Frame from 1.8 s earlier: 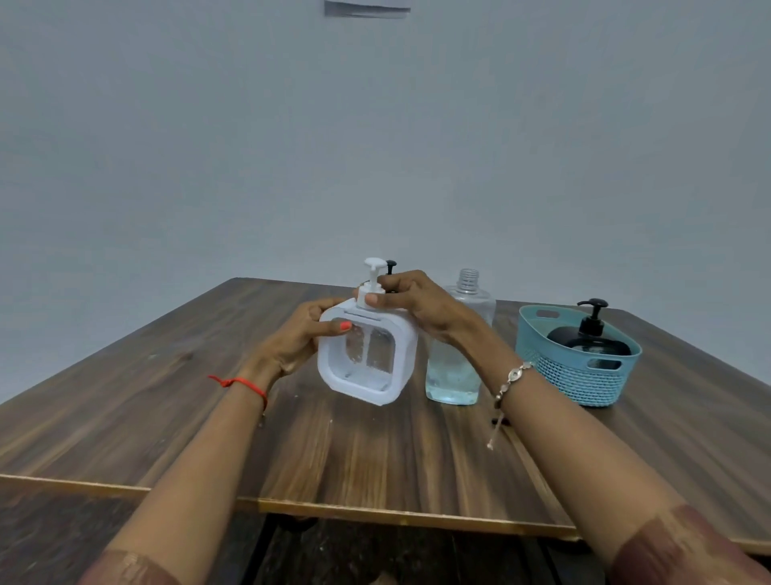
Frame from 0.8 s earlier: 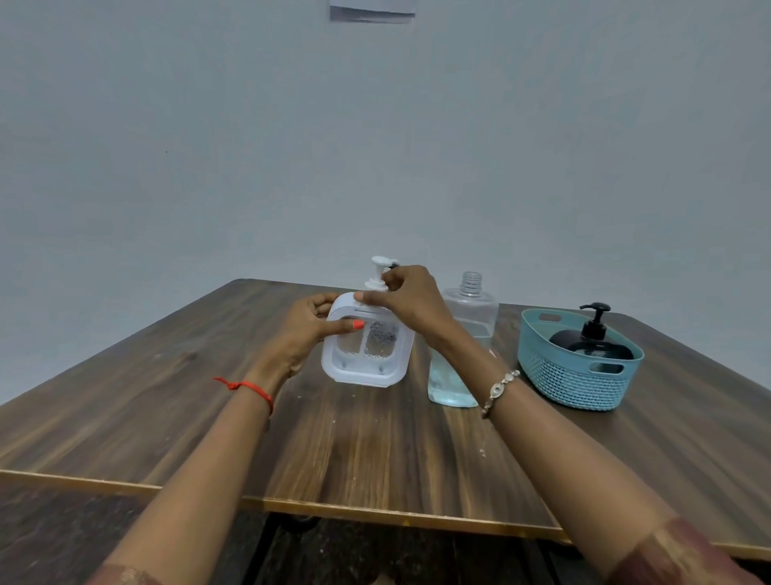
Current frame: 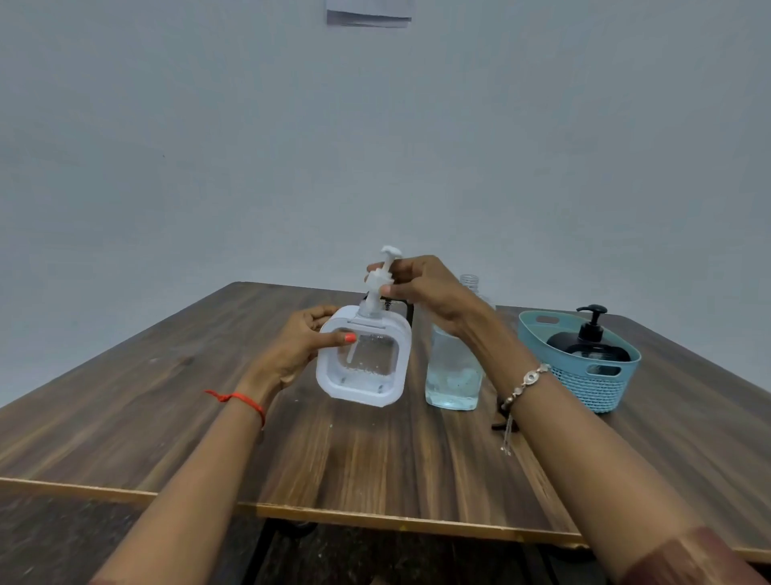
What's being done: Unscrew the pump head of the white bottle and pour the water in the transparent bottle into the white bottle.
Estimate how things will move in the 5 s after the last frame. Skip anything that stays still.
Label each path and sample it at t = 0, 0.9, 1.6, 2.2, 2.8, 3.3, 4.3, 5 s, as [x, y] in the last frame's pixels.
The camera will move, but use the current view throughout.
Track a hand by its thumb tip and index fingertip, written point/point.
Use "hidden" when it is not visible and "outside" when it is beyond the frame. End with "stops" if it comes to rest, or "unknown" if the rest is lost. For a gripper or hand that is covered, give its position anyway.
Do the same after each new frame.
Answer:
white square dispenser bottle: [364, 355] [355, 342] [376, 332] [386, 333] [400, 320] [401, 320] [402, 328] [398, 330]
white pump head: [379, 280] [417, 425] [417, 415] stops
tall transparent bottle: [457, 351] [457, 351] [457, 351] [462, 334] [485, 310] [501, 312] stops
left hand: [359, 340]/[357, 314] [350, 326]/[337, 309] [378, 316]/[354, 308] [391, 324]/[372, 303] [409, 318]/[389, 296] [409, 324]/[388, 295] [410, 331]/[387, 307] [407, 331]/[385, 307]
right hand: [385, 295]/[374, 278] [424, 422]/[405, 411] [456, 328]/[495, 293] [434, 324]/[466, 291] [458, 324]/[469, 267] [470, 327]/[465, 270] [478, 333]/[461, 279] [473, 334]/[458, 280]

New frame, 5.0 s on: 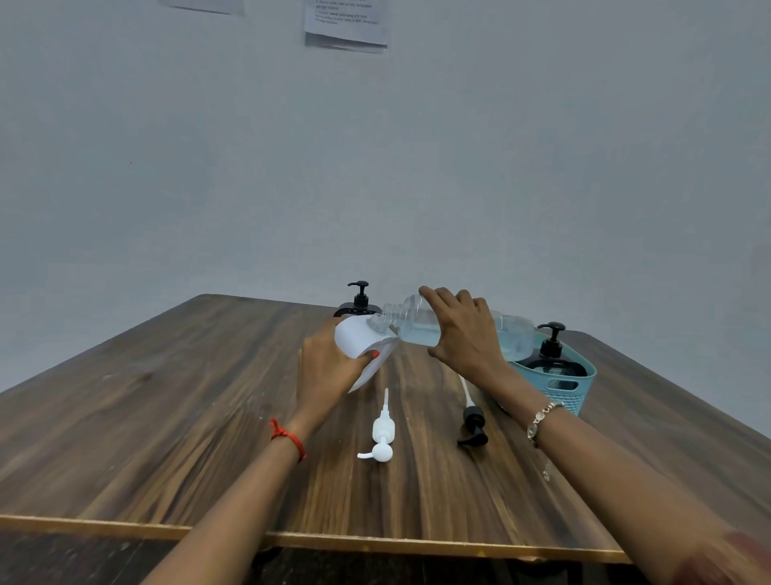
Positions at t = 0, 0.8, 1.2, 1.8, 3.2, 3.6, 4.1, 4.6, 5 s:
white square dispenser bottle: [366, 346] [366, 349] [369, 351] [365, 354] [361, 360] [361, 362] [361, 364] [358, 364] [354, 367]
tall transparent bottle: [461, 328] [462, 329] [465, 330] [462, 329] [458, 331] [459, 333] [458, 335] [437, 338] [431, 361]
left hand: [374, 347]/[354, 323] [377, 348]/[351, 323] [380, 346]/[355, 324] [377, 348]/[349, 323] [370, 353]/[340, 334] [370, 355]/[339, 335] [370, 358]/[339, 338] [367, 350]/[339, 331] [357, 352]/[337, 335]
right hand: [440, 350]/[426, 297] [438, 351]/[425, 297] [446, 351]/[429, 297] [442, 344]/[422, 294] [439, 347]/[417, 297] [436, 347]/[416, 295] [435, 348]/[417, 296] [405, 346]/[428, 290] [412, 349]/[439, 308]

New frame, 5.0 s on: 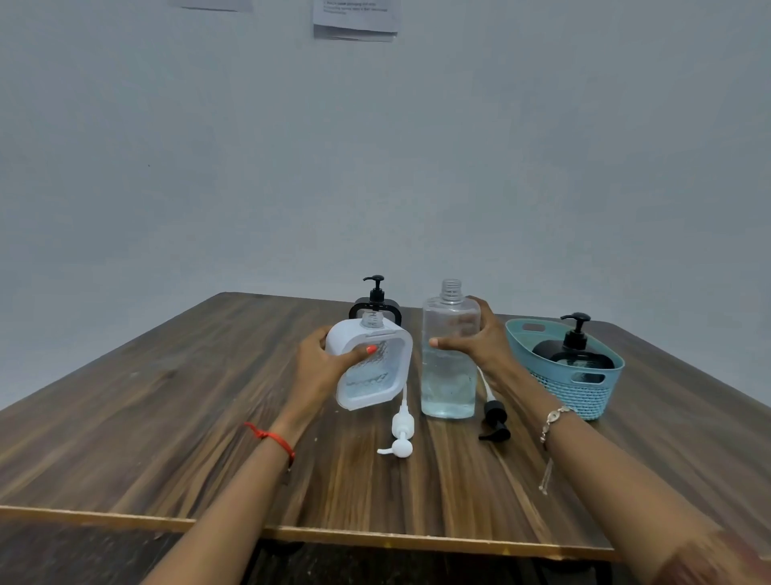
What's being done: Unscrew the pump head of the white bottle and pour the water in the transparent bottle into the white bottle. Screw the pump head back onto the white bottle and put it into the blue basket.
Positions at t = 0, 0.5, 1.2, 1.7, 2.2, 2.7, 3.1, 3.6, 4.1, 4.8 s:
white square dispenser bottle: [371, 362] [369, 359] [359, 358] [386, 351] [394, 346] [401, 347] [402, 349] [406, 351] [407, 354] [413, 350]
white pump head: [402, 426] [402, 426] [422, 322] [419, 232] [394, 286] [400, 288] [407, 291] stops
left hand: [374, 346]/[353, 330] [368, 343]/[354, 325] [359, 344]/[346, 323] [379, 335]/[374, 312] [388, 325]/[382, 308] [392, 328]/[390, 308] [394, 329]/[392, 307] [397, 333]/[393, 310] [402, 333]/[394, 313] [406, 329]/[400, 311]
right hand: [429, 343]/[456, 301] [446, 327]/[495, 275] [417, 327]/[407, 309] [414, 238]/[410, 234] [403, 275]/[417, 302] [405, 293]/[398, 277] [398, 295]/[395, 294] [400, 307]/[414, 303] [392, 303]/[408, 301] [413, 316]/[413, 295]

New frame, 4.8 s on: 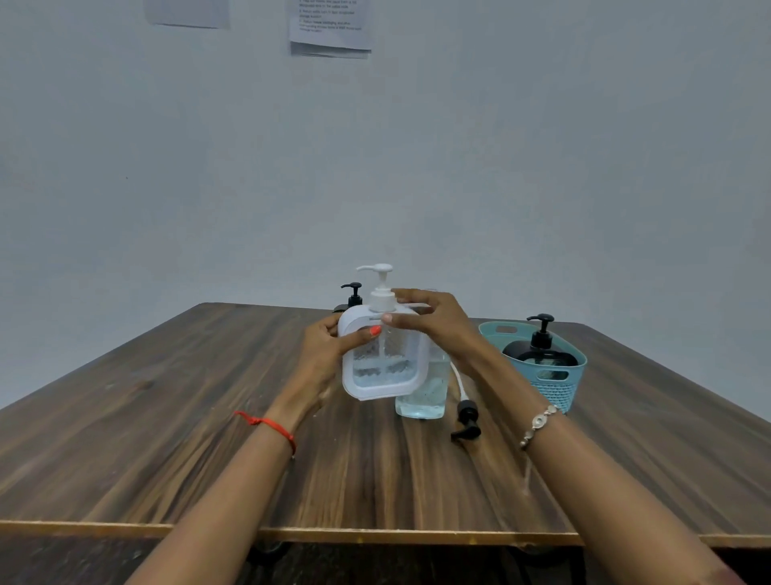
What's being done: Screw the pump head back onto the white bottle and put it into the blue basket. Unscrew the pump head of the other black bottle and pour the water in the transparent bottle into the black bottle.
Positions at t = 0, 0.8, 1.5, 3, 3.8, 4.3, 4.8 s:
white square dispenser bottle: [384, 352] [531, 276] [521, 325] [507, 342] stops
white pump head: [382, 297] [535, 234] [525, 294] [524, 327] stops
black square dispenser bottle: [345, 309] [345, 309] [345, 309] [345, 309] [345, 309] [345, 309] [349, 332]
left hand: [377, 332]/[372, 316] [532, 258]/[513, 242] [518, 315]/[505, 307] [527, 303]/[522, 314] [366, 325]/[363, 319] [345, 338]/[330, 327] [348, 329]/[326, 318]
right hand: [383, 319]/[384, 299] [547, 271]/[550, 237] [539, 319]/[533, 298] [572, 275]/[561, 268] [369, 323]/[364, 301] [360, 334]/[381, 321] [357, 327]/[375, 316]

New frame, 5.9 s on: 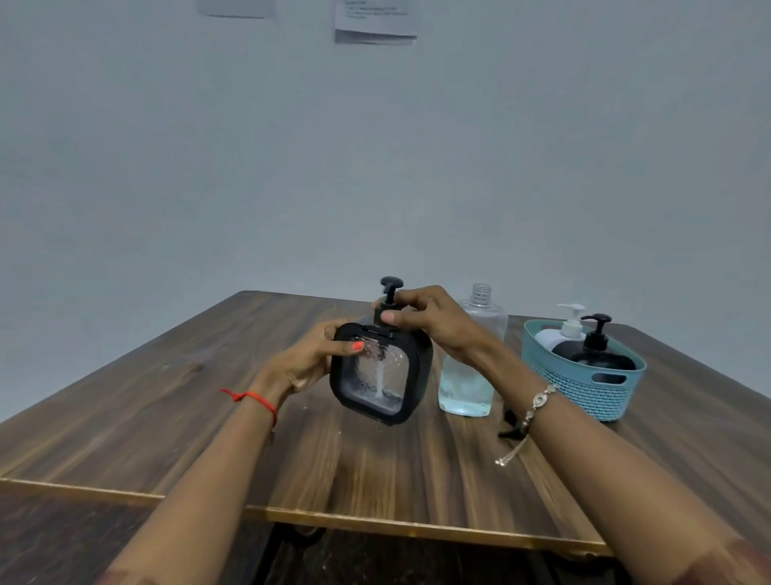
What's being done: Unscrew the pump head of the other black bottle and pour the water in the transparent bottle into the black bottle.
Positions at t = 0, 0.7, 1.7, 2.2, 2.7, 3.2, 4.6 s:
tall transparent bottle: [471, 356] [471, 356] [471, 356] [471, 356] [471, 356] [471, 358] [490, 304]
black square dispenser bottle: [381, 372] [392, 368] [352, 352] [371, 339] [393, 331] [402, 328] [393, 329]
black pump head: [389, 310] [403, 307] [417, 396] [413, 409] stops
left hand: [372, 354]/[385, 334] [384, 351]/[380, 333] [348, 338]/[335, 324] [367, 327]/[354, 314] [391, 322]/[378, 306] [406, 320]/[388, 302] [404, 325]/[381, 305]
right hand: [378, 317]/[374, 316] [386, 322]/[394, 309] [426, 389]/[409, 388] [434, 398]/[403, 380] [464, 348]/[494, 314] [451, 346]/[475, 320] [470, 326]/[456, 275]

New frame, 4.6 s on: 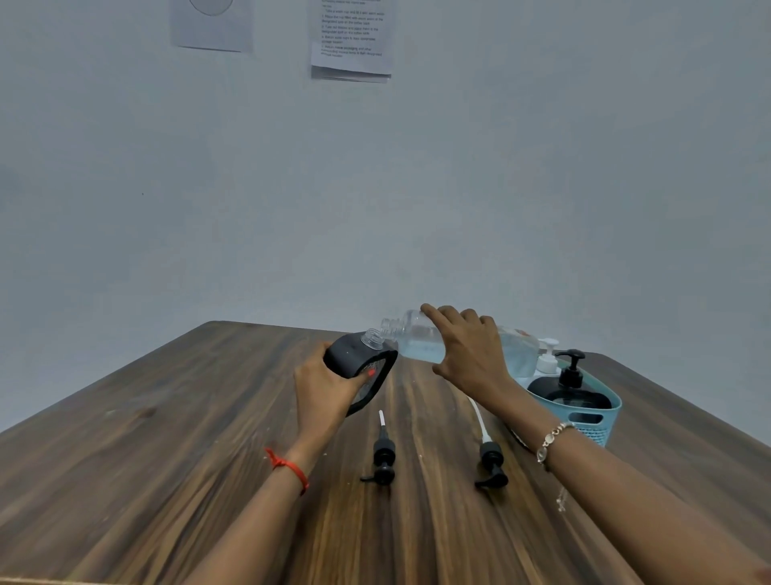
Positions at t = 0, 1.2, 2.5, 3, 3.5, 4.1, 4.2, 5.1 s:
tall transparent bottle: [463, 343] [470, 351] [466, 350] [465, 350] [465, 352] [461, 352] [460, 352] [456, 359]
black square dispenser bottle: [361, 372] [369, 382] [365, 389] [364, 391] [362, 394] [358, 395] stops
left hand: [373, 368]/[349, 346] [381, 379]/[355, 357] [377, 383]/[349, 359] [376, 385]/[349, 361] [374, 388]/[347, 363] [371, 389]/[343, 363] [370, 390]/[342, 364] [366, 392]/[338, 369]
right hand: [443, 366]/[427, 313] [453, 371]/[433, 319] [454, 377]/[429, 322] [451, 379]/[428, 324] [453, 374]/[426, 322] [448, 381]/[422, 326] [448, 381]/[422, 326] [436, 372]/[415, 320]

